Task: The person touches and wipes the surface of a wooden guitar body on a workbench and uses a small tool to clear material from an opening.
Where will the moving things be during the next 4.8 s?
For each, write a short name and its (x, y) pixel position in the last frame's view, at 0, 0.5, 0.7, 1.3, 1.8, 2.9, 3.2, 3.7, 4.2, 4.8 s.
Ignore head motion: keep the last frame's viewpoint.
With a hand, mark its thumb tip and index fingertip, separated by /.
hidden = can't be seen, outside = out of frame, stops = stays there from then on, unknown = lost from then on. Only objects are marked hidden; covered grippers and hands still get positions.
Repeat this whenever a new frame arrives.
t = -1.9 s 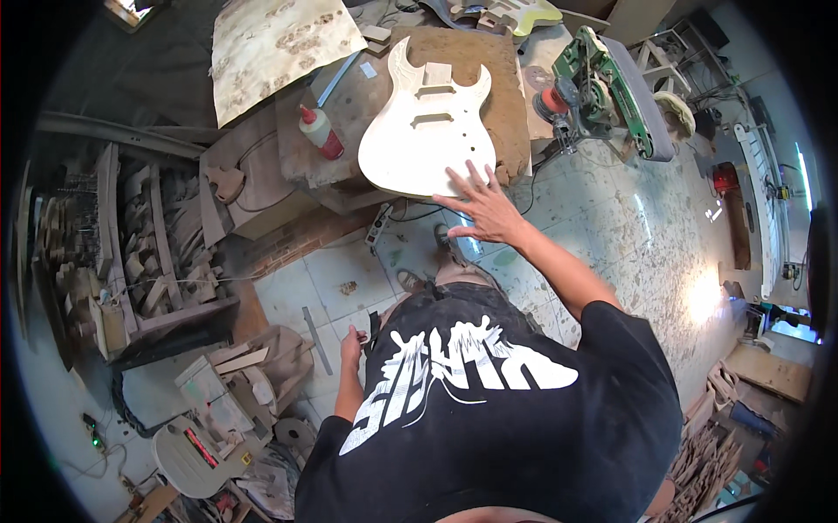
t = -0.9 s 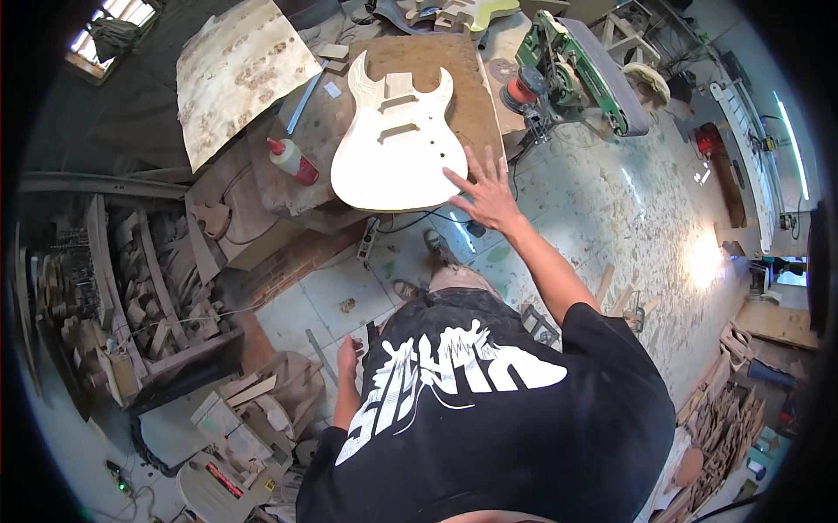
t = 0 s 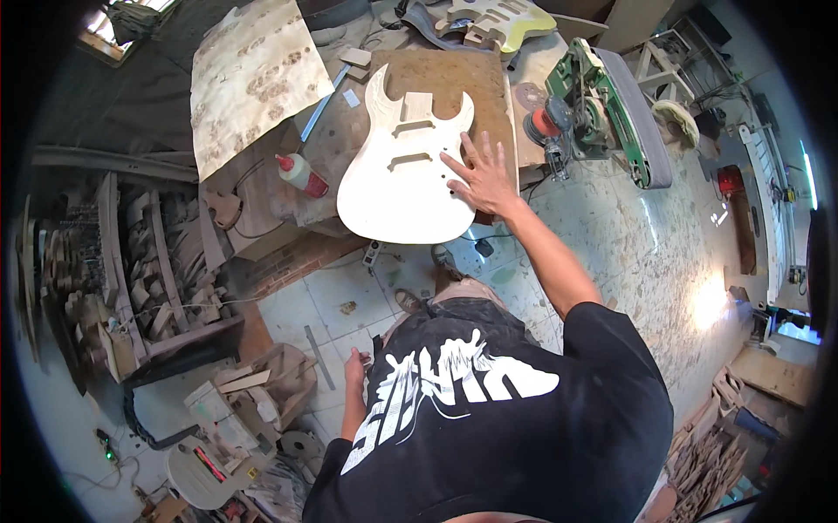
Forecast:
left hand: (353, 344)/(367, 353) (358, 334)/(373, 343) (361, 334)/(376, 343) (361, 335)/(377, 343) (364, 342)/(380, 349) (359, 342)/(376, 350) (352, 346)/(369, 352) (345, 358)/(364, 361) (358, 368)/(377, 372) (352, 360)/(368, 363)
right hand: (447, 184)/(442, 155) (455, 148)/(451, 120) (437, 158)/(434, 129) (432, 143)/(427, 112) (427, 170)/(442, 128) unknown

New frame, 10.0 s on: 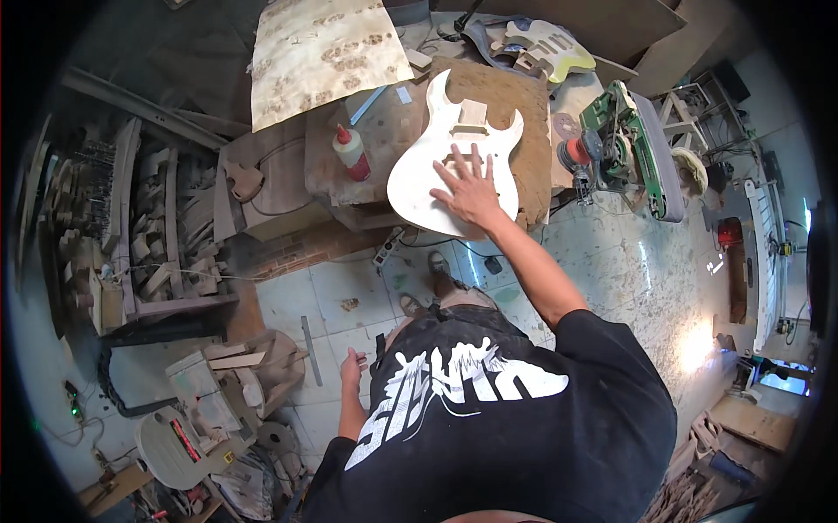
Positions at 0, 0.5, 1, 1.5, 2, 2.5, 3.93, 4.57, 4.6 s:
right hand: (430, 194)/(434, 162) (443, 189)/(451, 157) (436, 160)/(445, 134) (439, 151)/(445, 123) (437, 151)/(441, 124) (438, 147)/(441, 121) (448, 114)/(440, 91) (434, 96)/(443, 70) (433, 96)/(443, 70)

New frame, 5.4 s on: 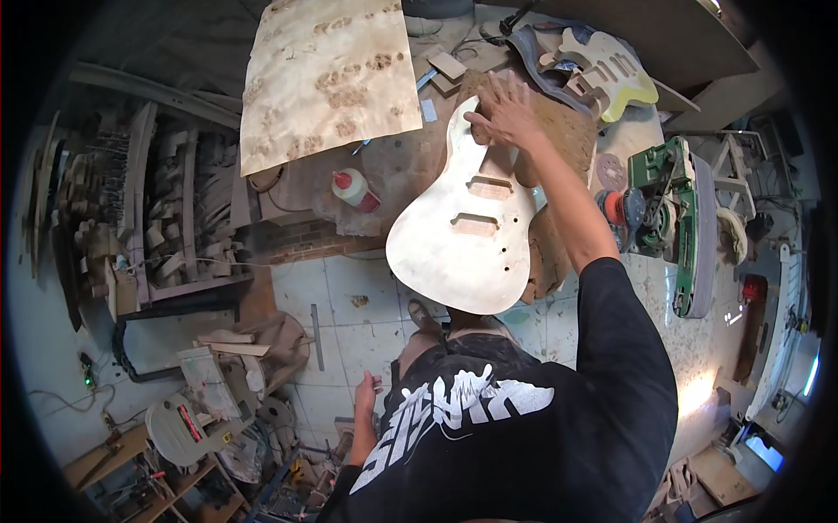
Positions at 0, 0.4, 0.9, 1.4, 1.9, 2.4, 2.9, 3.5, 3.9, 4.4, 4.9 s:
left hand: (365, 369)/(379, 377) (363, 365)/(378, 371) (366, 368)/(381, 376) (366, 362)/(380, 370) (365, 362)/(380, 369) (364, 358)/(380, 366) (361, 354)/(376, 361) (360, 361)/(374, 368) (353, 363)/(369, 368) (344, 355)/(360, 361) (352, 358)/(366, 366)

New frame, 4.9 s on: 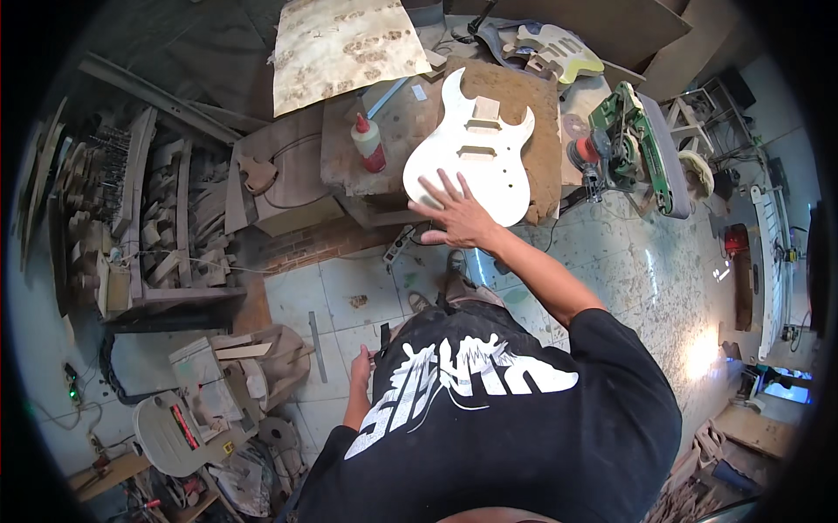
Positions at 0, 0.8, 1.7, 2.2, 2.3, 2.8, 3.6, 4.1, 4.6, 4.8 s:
left hand: (362, 342)/(377, 352) (361, 344)/(373, 356) (358, 335)/(370, 347) (357, 329)/(368, 340) (356, 330)/(368, 340) (357, 327)/(367, 338) (373, 334)/(384, 344) (386, 335)/(398, 347) (394, 326)/(403, 338) (397, 330)/(407, 340)
right hand: (421, 234)/(415, 195) (431, 233)/(423, 194) (457, 226)/(456, 186) (463, 237)/(462, 199) (456, 261)/(450, 222) (503, 211)/(518, 182) (510, 154)/(517, 129) (505, 170)/(504, 142) (500, 170)/(490, 143) (503, 161)/(498, 133)

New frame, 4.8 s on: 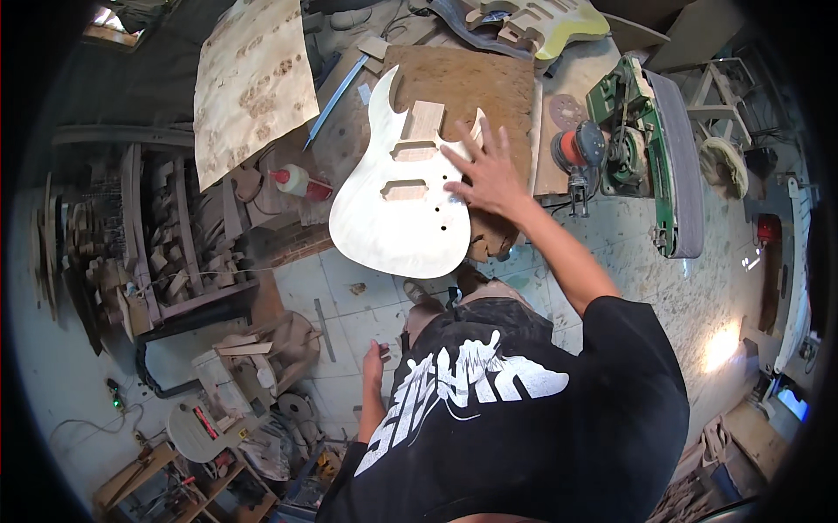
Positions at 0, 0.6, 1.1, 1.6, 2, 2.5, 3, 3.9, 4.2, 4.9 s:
left hand: (371, 340)/(385, 344) (372, 335)/(387, 340) (385, 347)/(400, 355) (378, 336)/(393, 342) (378, 340)/(393, 346) (379, 336)/(393, 342) (372, 332)/(386, 338) (374, 342)/(387, 347) (373, 345)/(387, 349) (343, 323)/(357, 328)

